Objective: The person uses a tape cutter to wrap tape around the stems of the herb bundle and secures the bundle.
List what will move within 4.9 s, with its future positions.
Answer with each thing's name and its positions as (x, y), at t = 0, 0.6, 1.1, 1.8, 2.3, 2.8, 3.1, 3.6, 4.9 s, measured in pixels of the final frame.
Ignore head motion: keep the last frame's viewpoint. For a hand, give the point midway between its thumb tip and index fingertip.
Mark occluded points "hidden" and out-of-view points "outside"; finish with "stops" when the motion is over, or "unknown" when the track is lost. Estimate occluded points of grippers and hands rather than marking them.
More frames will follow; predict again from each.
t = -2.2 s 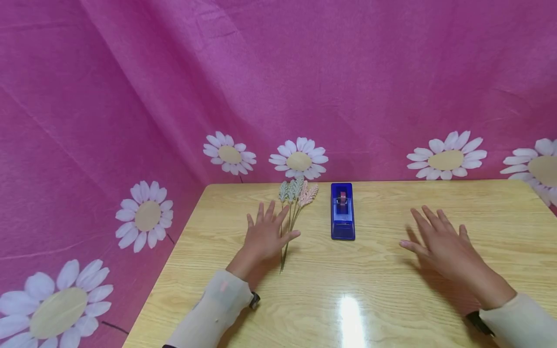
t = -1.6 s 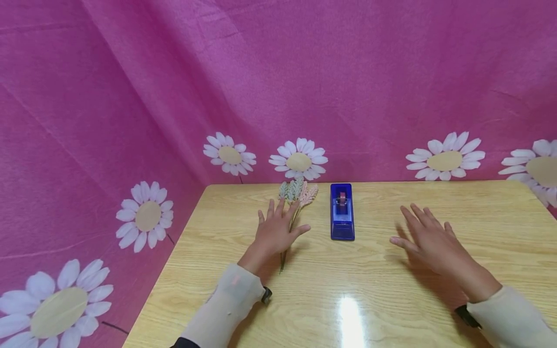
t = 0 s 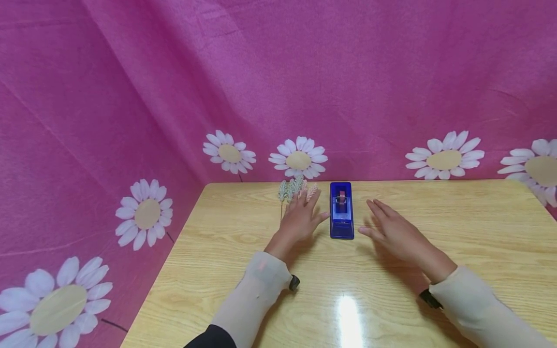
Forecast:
right hand: (363, 211) (353, 208) (347, 208) (347, 208) (342, 214) stops

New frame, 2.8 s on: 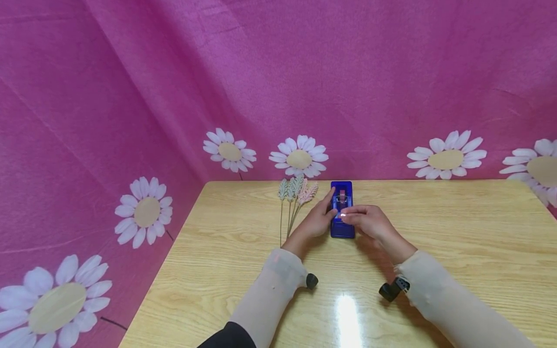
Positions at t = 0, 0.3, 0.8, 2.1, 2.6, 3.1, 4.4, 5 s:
strip of clear tape: (343, 212) (344, 210) (343, 207) (344, 208) (343, 211) (343, 214) (344, 221) (345, 225)
right hand: (342, 213) (341, 212) (342, 211) (341, 211) (342, 214) (343, 220) (343, 233) (343, 240)

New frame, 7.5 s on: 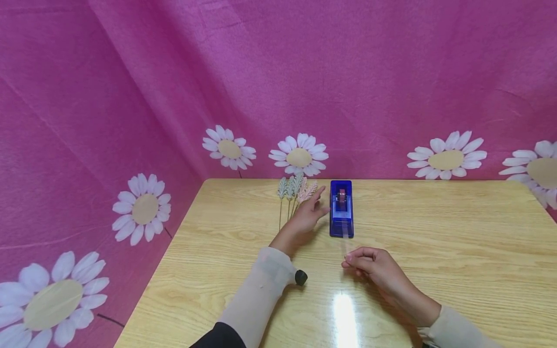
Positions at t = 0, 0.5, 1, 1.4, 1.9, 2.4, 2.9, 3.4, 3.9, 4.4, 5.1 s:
strip of clear tape: (346, 235) (346, 235) (346, 235) (347, 235) (346, 235) (346, 234) (346, 234) (346, 234) (345, 232) (346, 228) (347, 219)
left hand: (328, 194) (316, 196) (300, 198) (292, 204) (288, 213) (284, 215) (285, 218) (284, 213) (281, 212) (280, 210) (272, 217)
right hand: (345, 255) (345, 254) (346, 255) (346, 255) (346, 255) (345, 255) (345, 253) (345, 254) (344, 250) (345, 243) (347, 229)

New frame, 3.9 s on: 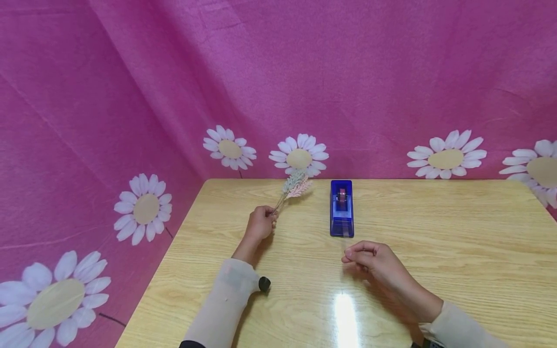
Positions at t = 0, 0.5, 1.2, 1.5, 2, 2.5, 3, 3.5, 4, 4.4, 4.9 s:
bundle of green and pink herb sprigs: (288, 195) (290, 193) (294, 201) (297, 212) (304, 223) (317, 229) (338, 232) (352, 229) (394, 226) (391, 230) (389, 230)
strip of clear tape: (346, 231) (346, 227) (347, 218) (349, 210) (349, 203) (346, 196) (345, 196) (343, 201) (342, 213) (342, 220) (344, 224)
left hand: (281, 212) (281, 210) (272, 217) (269, 222) (274, 227) (285, 229) (306, 229) (327, 226) (337, 225) stops
right hand: (345, 249) (345, 243) (347, 228) (350, 217) (353, 204) (349, 197) (344, 197) (341, 205) (340, 219) (341, 230) (342, 237)

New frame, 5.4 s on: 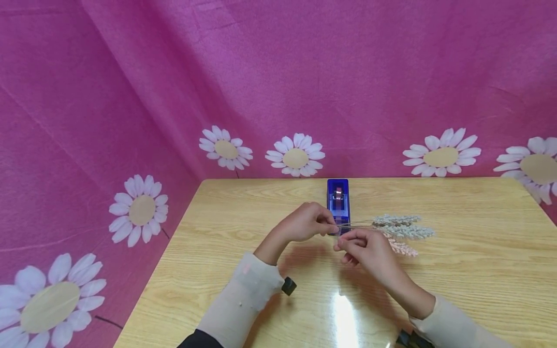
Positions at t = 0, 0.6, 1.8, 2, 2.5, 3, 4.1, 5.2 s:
bundle of green and pink herb sprigs: (386, 228) (384, 232) (383, 243) (383, 244) (383, 243) (388, 241) (406, 224) (397, 226)
right hand: (338, 237) (346, 214) (341, 230) stops

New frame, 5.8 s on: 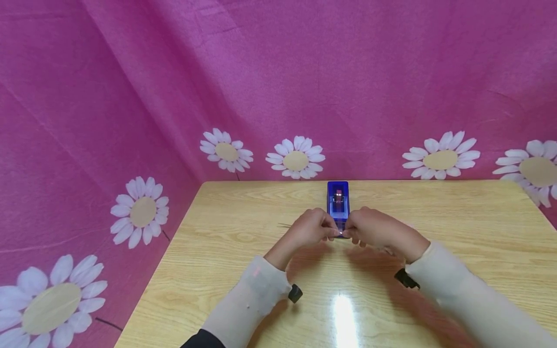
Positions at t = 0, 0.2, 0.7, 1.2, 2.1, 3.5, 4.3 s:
bundle of green and pink herb sprigs: (383, 248) (383, 246) (383, 249) (402, 230) (386, 245) (382, 242) (407, 227)

